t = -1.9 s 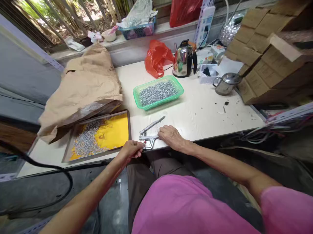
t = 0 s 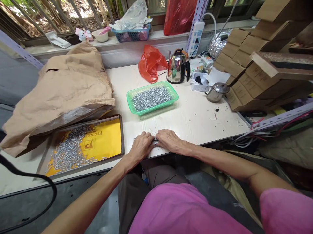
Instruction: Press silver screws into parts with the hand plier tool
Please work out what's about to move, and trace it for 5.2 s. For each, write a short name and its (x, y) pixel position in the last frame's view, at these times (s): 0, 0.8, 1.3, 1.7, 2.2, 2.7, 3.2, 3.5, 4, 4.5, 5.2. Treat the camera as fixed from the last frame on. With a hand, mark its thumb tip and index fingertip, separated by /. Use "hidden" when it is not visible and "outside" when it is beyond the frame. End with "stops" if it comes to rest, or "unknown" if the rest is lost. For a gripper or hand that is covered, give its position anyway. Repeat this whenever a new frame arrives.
silver hand press pliers: (154, 140) (142, 147) (145, 139) (141, 153) (143, 150) (145, 146) (145, 145) (145, 145) (146, 145) (147, 143) (154, 139)
left hand: (154, 144)/(153, 141) (164, 159)/(165, 148) (115, 170)/(122, 164) (81, 151)/(79, 157) (81, 148)/(79, 153) (124, 156)/(123, 160) (143, 153)/(141, 157) (146, 153)/(139, 159) (146, 153)/(140, 159) (147, 148)/(145, 142) (156, 141)/(152, 140)
right hand: (156, 144)/(158, 140) (154, 129)/(156, 128) (134, 159)/(137, 160) (140, 97)/(141, 98) (152, 154)/(151, 152) (156, 143)/(155, 143) (156, 143)/(155, 143) (156, 143)/(155, 143) (156, 145)/(148, 127) (156, 145)/(155, 135) (157, 140)/(158, 139)

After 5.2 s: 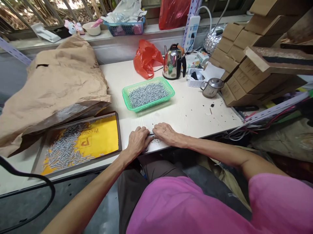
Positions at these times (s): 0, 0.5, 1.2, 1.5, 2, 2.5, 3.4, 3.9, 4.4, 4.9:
silver hand press pliers: (151, 136) (141, 140) (140, 134) (139, 150) (137, 147) (141, 144) (142, 142) (142, 142) (142, 142) (144, 141)
left hand: (153, 138)/(149, 136) (159, 147)/(159, 138) (166, 166)/(163, 152) (86, 157)/(93, 151) (73, 153)/(74, 157) (137, 149)/(135, 155) (142, 150)/(135, 156) (143, 150)/(136, 154) (143, 149)/(135, 154) (140, 146)/(138, 146)
right hand: (154, 136)/(156, 135) (153, 128)/(154, 127) (132, 154)/(135, 155) (131, 107)/(130, 108) (146, 143)/(145, 142) (154, 143)/(154, 144) (154, 142)/(153, 144) (153, 146)/(148, 127) (152, 146)/(151, 130) (153, 144)/(153, 134)

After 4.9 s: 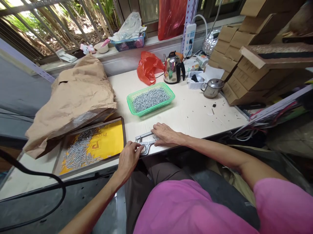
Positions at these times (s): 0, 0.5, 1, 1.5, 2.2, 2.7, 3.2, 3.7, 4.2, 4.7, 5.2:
silver hand press pliers: (146, 142) (154, 135) (152, 136) (142, 144) (139, 138) (146, 148) (146, 148) (144, 144) stops
left hand: (142, 146)/(141, 147) (154, 140)/(152, 131) (154, 137)/(151, 136) (163, 150)/(162, 141) (92, 160)/(96, 160) (86, 160)/(90, 160) (79, 156)/(82, 156) (135, 150)/(135, 152) (142, 149)/(139, 154) stops
right hand: (155, 145)/(154, 135) (158, 140)/(157, 132) (154, 136)/(155, 135) (154, 128)/(156, 127) (132, 156)/(133, 158) (145, 106)/(143, 99) (154, 137)/(152, 136) (154, 142)/(156, 143) (155, 141)/(156, 142) (156, 140)/(156, 141) (155, 144)/(153, 137)

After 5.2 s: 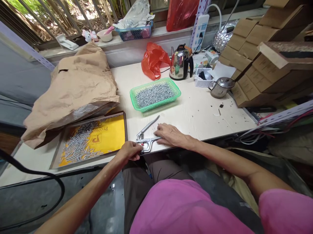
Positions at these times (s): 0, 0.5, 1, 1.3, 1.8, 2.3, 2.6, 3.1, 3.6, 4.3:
silver hand press pliers: (147, 140) (146, 140) (149, 138) (155, 134) (156, 135) (144, 141) (141, 144) (144, 144) (139, 146) (142, 143)
left hand: (145, 148)/(141, 151) (146, 148)/(140, 152) (148, 144)/(146, 137) (156, 140)/(155, 127) (159, 136)/(155, 136) (164, 151)/(165, 142) (168, 155)/(166, 143) (165, 152)/(163, 148) (110, 145)/(113, 146) (99, 145)/(100, 147)
right hand: (158, 142)/(156, 135) (156, 141)/(154, 125) (157, 141)/(158, 131) (159, 142)/(158, 130) (158, 136)/(160, 136) (161, 128)/(163, 128) (147, 135)/(147, 134) (129, 126)/(130, 128) (150, 127)/(149, 125) (155, 141)/(155, 143)

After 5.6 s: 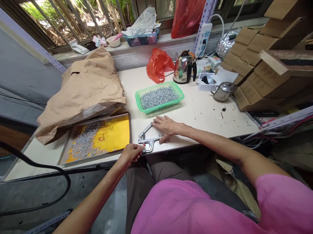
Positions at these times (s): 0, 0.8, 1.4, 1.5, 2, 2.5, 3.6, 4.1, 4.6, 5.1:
silver hand press pliers: (149, 140) (154, 134) (158, 137) (159, 137) (147, 140) (145, 135) (148, 143) (151, 140) stops
left hand: (148, 147)/(143, 152) (155, 140)/(154, 129) (157, 139)/(157, 137) (157, 139)/(156, 136) (169, 153)/(168, 142) (134, 163)/(137, 159) (133, 147)/(134, 150) (148, 145)/(147, 150) (149, 146)/(145, 152) (148, 147)/(144, 152)
right hand: (160, 142)/(152, 124) (159, 141)/(158, 131) (160, 139)/(162, 137) (161, 139)/(163, 135) (160, 124)/(162, 123) (143, 153)/(143, 154) (158, 144)/(159, 144) (161, 141)/(162, 140) (161, 140)/(162, 140) (161, 143)/(156, 124)

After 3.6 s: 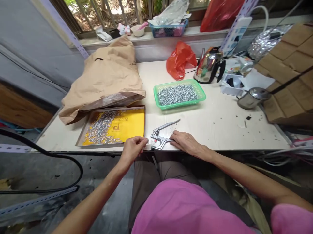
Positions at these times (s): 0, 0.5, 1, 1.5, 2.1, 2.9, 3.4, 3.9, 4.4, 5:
silver hand press pliers: (162, 138) (165, 137) (165, 136) (165, 136) (164, 136) (173, 130) (174, 135) (161, 137) (165, 130) (161, 139)
left hand: (148, 140)/(148, 144) (162, 141)/(159, 145) (163, 142)/(158, 147) (161, 142)/(157, 148) (161, 142)/(157, 147) (171, 138)/(172, 127) (172, 137)/(172, 135) (186, 154)/(186, 144) (179, 152)/(184, 148) (140, 136)/(144, 138)
right hand: (172, 142)/(172, 141) (175, 139)/(176, 139) (174, 138)/(175, 138) (175, 141)/(172, 121) (174, 140)/(173, 125) (177, 139)/(177, 128) (176, 138)/(178, 135) (178, 125)/(180, 126) (155, 145)/(155, 149) (174, 101)/(172, 97)

